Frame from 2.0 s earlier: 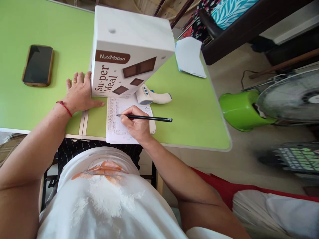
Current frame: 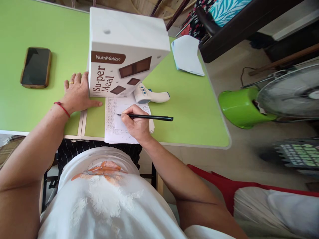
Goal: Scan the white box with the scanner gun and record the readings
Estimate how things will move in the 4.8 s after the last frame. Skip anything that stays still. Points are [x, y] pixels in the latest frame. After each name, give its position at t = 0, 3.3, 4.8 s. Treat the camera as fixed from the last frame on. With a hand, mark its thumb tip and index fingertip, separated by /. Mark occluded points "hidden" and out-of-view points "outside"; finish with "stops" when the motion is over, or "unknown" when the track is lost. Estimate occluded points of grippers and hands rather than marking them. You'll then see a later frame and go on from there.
white NutriMotion Super Meal box: [125, 56] [120, 56] [111, 63]
white and blue scanner gun: [149, 96] [153, 91] [119, 69]
black pen: [146, 117] [147, 106] [147, 106]
left hand: [103, 106]/[94, 74] [108, 78]/[100, 35] [104, 83]/[111, 61]
right hand: [124, 115]/[125, 119] [159, 100]/[156, 91] [114, 93]/[113, 91]

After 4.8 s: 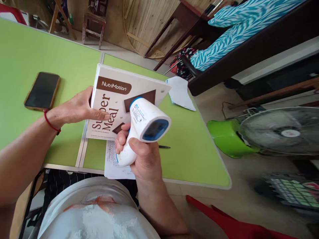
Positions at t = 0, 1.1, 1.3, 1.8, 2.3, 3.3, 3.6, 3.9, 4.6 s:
white NutriMotion Super Meal box: [122, 103] [126, 84] [126, 80] [123, 83] stops
white and blue scanner gun: [141, 129] [171, 120] [151, 124] [154, 125] stops
black pen: [162, 147] [162, 147] [162, 147] [162, 147] [156, 144] [150, 158] [148, 157] stops
right hand: [125, 137]/[122, 130] [158, 131]/[163, 117] [151, 130]/[152, 119] [164, 145]/[158, 139] [165, 146]/[161, 147] [126, 149]/[129, 148] [126, 148]/[128, 152] [124, 148]/[127, 152] [127, 148]/[128, 152]

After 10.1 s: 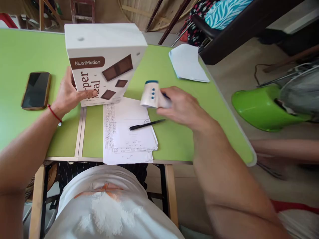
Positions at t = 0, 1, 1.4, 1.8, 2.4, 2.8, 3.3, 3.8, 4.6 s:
white NutriMotion Super Meal box: hidden [117, 79] [116, 79] [115, 71] [116, 63] [116, 72] stops
white and blue scanner gun: [156, 97] [123, 131] [122, 131] [139, 122] [152, 104] stops
black pen: [147, 124] [147, 124] [147, 124] [147, 124] [147, 124] [148, 124] [154, 128] [143, 137] [140, 139]
right hand: [156, 111]/[152, 100] [109, 141]/[112, 137] [110, 140]/[112, 138] [128, 137]/[130, 134] [153, 113]/[153, 103] [160, 126]/[156, 127] [127, 133]/[128, 133] [123, 135]/[128, 140] [122, 135]/[128, 141]

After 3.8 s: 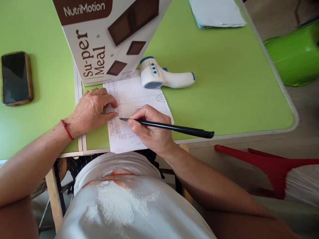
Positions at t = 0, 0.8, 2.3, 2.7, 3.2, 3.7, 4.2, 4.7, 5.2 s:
white NutriMotion Super Meal box: [107, 35] [107, 35] [107, 35] [107, 35] [107, 35] [107, 35] [107, 35] [107, 35] [101, 6]
black pen: [167, 127] [164, 129] [167, 130] [170, 128] [170, 129] [188, 139] [168, 135] [170, 122] [176, 100]
stack of handwritten record sheets: [137, 113] [137, 113] [137, 113] [137, 113] [137, 113] [137, 113] [134, 113] [135, 104] [140, 111]
left hand: [114, 112]/[115, 109] [112, 112]/[113, 110] [112, 112]/[113, 109] [112, 112]/[112, 109] [112, 113]/[112, 109] [110, 108]/[111, 107] [113, 130]/[120, 106] [113, 115]/[112, 103] unknown
right hand: [128, 121]/[136, 126] [127, 122]/[136, 127] [131, 121]/[137, 127] [132, 119]/[137, 126] [133, 119]/[139, 126] [150, 115]/[146, 116] [138, 136]/[144, 121] [139, 127]/[142, 109] [178, 97]/[172, 93]

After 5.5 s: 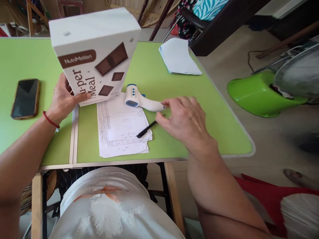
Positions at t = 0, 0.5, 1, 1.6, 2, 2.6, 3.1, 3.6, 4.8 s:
white NutriMotion Super Meal box: [95, 57] [103, 80] [107, 86] [107, 87] [107, 87] [108, 87] [98, 68] [104, 73] [114, 76]
white and blue scanner gun: [142, 100] [193, 72] [118, 138] [118, 135] [118, 135] [118, 136] [157, 97] [144, 105] [138, 109]
black pen: [150, 127] [150, 127] [150, 127] [150, 127] [150, 127] [150, 127] [150, 127] [150, 127] [145, 132]
left hand: [96, 97]/[83, 78] [94, 115]/[93, 99] [97, 118]/[98, 104] [97, 118]/[100, 100] [97, 119]/[99, 100] [96, 120]/[97, 99] [92, 105]/[88, 86] [94, 107]/[87, 91] [97, 162]/[110, 138]
right hand: [156, 113]/[155, 105] [159, 104]/[171, 85] [106, 147]/[109, 148] [106, 144]/[108, 148] [107, 143]/[107, 147] [106, 145]/[107, 145] [146, 114]/[153, 93] [147, 111]/[146, 100] [119, 130]/[121, 131]

